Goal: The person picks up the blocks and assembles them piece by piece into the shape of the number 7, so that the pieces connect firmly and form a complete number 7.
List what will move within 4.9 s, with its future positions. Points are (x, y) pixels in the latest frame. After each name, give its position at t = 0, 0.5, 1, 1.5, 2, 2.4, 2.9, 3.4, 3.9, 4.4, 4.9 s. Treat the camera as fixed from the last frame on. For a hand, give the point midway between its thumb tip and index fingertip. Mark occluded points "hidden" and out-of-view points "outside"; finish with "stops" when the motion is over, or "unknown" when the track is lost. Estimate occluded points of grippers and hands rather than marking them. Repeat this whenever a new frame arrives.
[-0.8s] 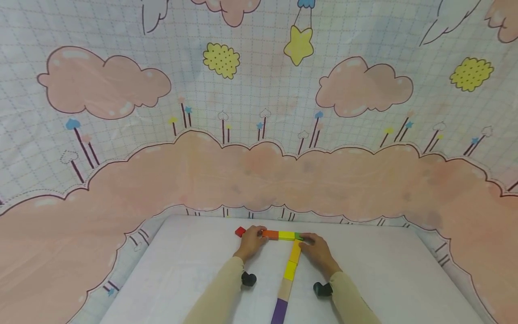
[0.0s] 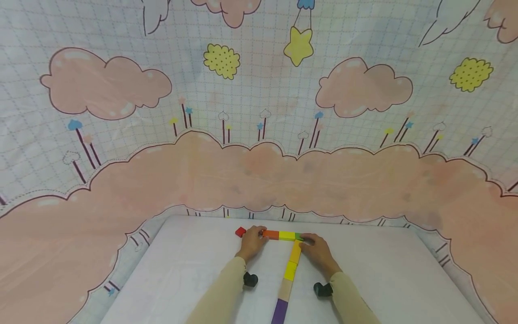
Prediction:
left hand: (262, 234) (261, 234) (257, 232) (253, 228) (248, 226) (242, 226) (235, 224) (233, 229) (234, 231) stops

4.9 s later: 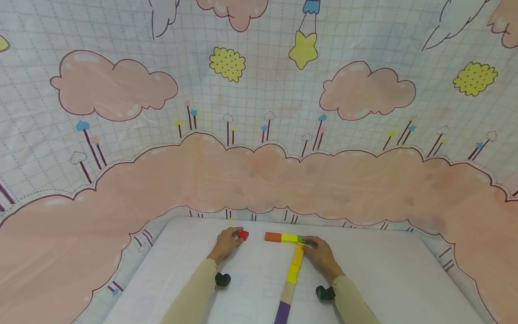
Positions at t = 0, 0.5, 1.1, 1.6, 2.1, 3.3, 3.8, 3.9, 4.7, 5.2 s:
small red cube: (244, 235) (243, 236) (243, 234) (247, 233) (251, 233) (259, 234) stops
left hand: (238, 234) (237, 236) (237, 234) (241, 233) (245, 232) (252, 233) stops

